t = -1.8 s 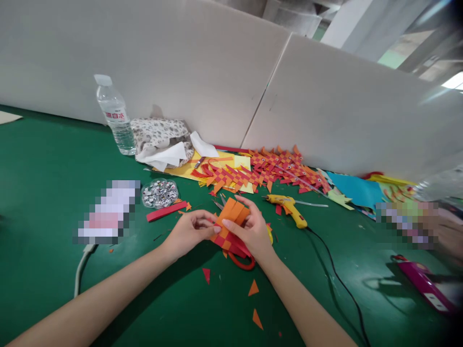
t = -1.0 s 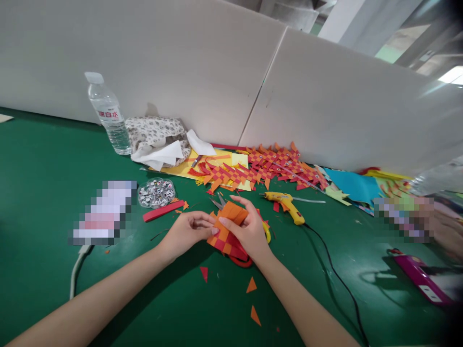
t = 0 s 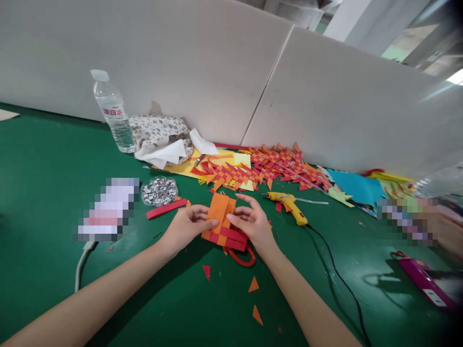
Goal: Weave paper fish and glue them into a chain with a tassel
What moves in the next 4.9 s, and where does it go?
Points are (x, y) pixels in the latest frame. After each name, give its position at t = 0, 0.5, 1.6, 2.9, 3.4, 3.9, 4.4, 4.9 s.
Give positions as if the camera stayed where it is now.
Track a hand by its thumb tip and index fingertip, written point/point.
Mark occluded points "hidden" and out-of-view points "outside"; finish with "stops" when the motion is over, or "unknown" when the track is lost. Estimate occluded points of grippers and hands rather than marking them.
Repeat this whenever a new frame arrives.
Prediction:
orange and red woven paper piece: (223, 224) (220, 224) (214, 220) (212, 217) (210, 215) (210, 218) (210, 223) (211, 224)
right hand: (228, 217)/(236, 197) (227, 217)/(235, 199) (230, 217)/(238, 198) (232, 213)/(246, 196) (231, 215)/(242, 197) (226, 218)/(236, 200) stops

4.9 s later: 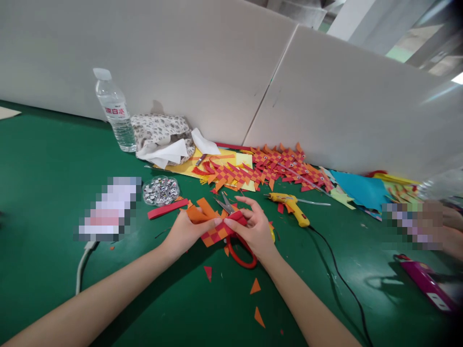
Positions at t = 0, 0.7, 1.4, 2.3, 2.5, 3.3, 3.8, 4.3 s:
orange and red woven paper piece: (213, 225) (219, 218) (222, 217) (218, 219) (216, 221) stops

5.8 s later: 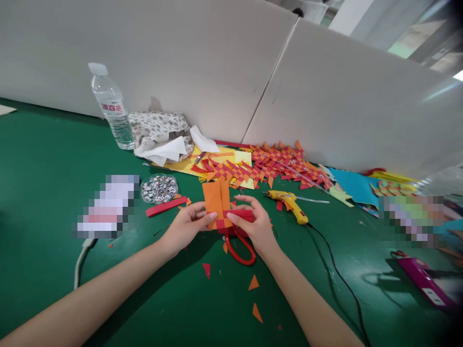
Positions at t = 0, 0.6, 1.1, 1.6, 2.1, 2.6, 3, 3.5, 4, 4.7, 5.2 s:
orange and red woven paper piece: (220, 209) (228, 211) (223, 211) (224, 210) (201, 193) (172, 219) (168, 278) (168, 249) (193, 222) (216, 209) (215, 208)
folded red paper strip: (166, 206) (166, 206) (166, 206) (166, 206) (165, 207) (164, 207) (163, 208) (187, 180) (247, 195) (242, 205) (231, 207)
left hand: (219, 214)/(221, 208) (218, 214)/(218, 212) (213, 209)/(215, 213) (218, 216)/(221, 215) (200, 198)/(200, 196) (168, 220)/(172, 217) (163, 275)/(169, 273) (158, 244)/(163, 242) (188, 219)/(194, 214) (215, 210)/(218, 203) (216, 212)/(218, 209)
right hand: (229, 213)/(237, 199) (226, 220)/(235, 201) (223, 221)/(230, 205) (222, 222)/(231, 203) (230, 214)/(237, 200) (192, 228)/(186, 227) (173, 204)/(181, 202) (200, 191)/(205, 193) (247, 207)/(251, 211) (246, 204)/(252, 206) (237, 210)/(228, 210)

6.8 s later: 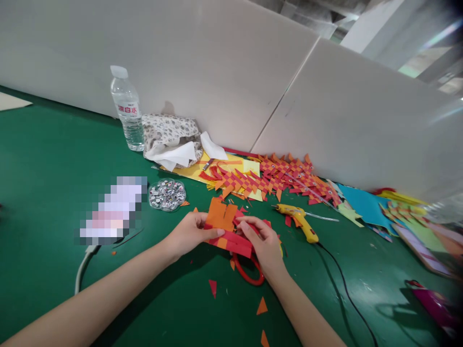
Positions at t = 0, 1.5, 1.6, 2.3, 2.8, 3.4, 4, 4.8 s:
orange and red woven paper piece: (224, 229) (224, 236) (224, 236) (222, 232) (227, 237) (224, 235) (225, 238) (225, 252)
folded red paper strip: (250, 227) (242, 227) (243, 227) (241, 227) (246, 215) (240, 217) (247, 215) (245, 210)
left hand: (227, 232)/(229, 229) (231, 243)/(231, 225) (231, 242)/(231, 224) (230, 241)/(230, 222) (233, 249)/(235, 228) (229, 242)/(229, 220) (233, 244)/(232, 224) (225, 257)/(231, 237)
right hand: (241, 224)/(238, 220) (245, 241)/(240, 231) (245, 242)/(240, 231) (232, 248)/(240, 226) (236, 240)/(247, 212) (237, 244)/(241, 215) (242, 241)/(248, 214) (233, 235)/(244, 212)

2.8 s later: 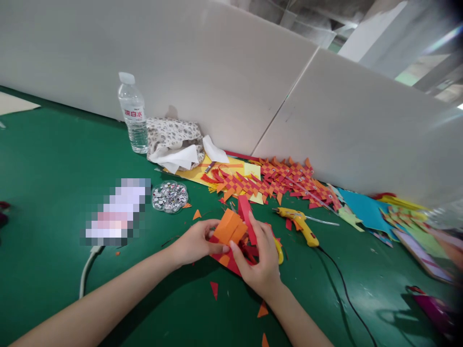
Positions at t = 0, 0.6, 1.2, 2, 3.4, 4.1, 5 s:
orange and red woven paper piece: (229, 239) (225, 238) (227, 240) (227, 254) (233, 244) (226, 250) (224, 253)
folded red paper strip: (247, 218) (241, 219) (249, 218) (246, 213) (214, 232) (243, 218) (228, 226)
left hand: (235, 251)/(236, 231) (231, 244)/(230, 223) (235, 247)/(234, 226) (227, 260)/(232, 239) (231, 252)/(239, 233) (228, 256)/(232, 233) (229, 257)/(234, 236)
right hand: (238, 242)/(249, 215) (238, 247)/(243, 218) (244, 244)/(250, 216) (235, 237)/(247, 215) (230, 276)/(210, 254) (234, 243)/(244, 216) (228, 255)/(228, 226)

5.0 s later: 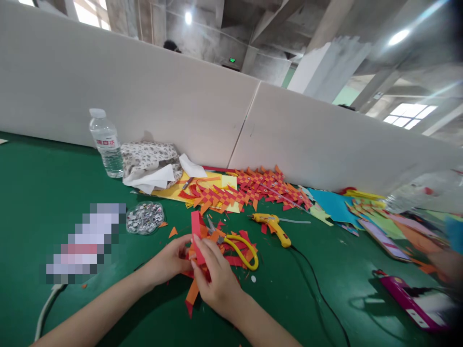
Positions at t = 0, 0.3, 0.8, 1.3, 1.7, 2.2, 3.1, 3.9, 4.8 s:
orange and red woven paper piece: (195, 264) (192, 267) (193, 263) (194, 260) (194, 260) (197, 261) (199, 265) (201, 256) (202, 260)
folded red paper strip: (198, 237) (196, 239) (198, 235) (200, 235) (201, 235) (203, 232) (193, 249) (202, 248) (202, 253)
left hand: (201, 268)/(207, 246) (201, 269)/(205, 247) (201, 270)/(208, 244) (201, 268)/(208, 239) (190, 261)/(202, 233) (202, 270)/(208, 239) (202, 273)/(205, 257) (201, 246)/(202, 258) (201, 246)/(201, 258)
right hand: (199, 265)/(195, 237) (199, 270)/(193, 242) (198, 270)/(195, 237) (201, 271)/(198, 237) (203, 267)/(199, 237) (213, 257)/(204, 239) (204, 251)/(209, 260) (207, 247)/(206, 249) (205, 250)/(218, 224)

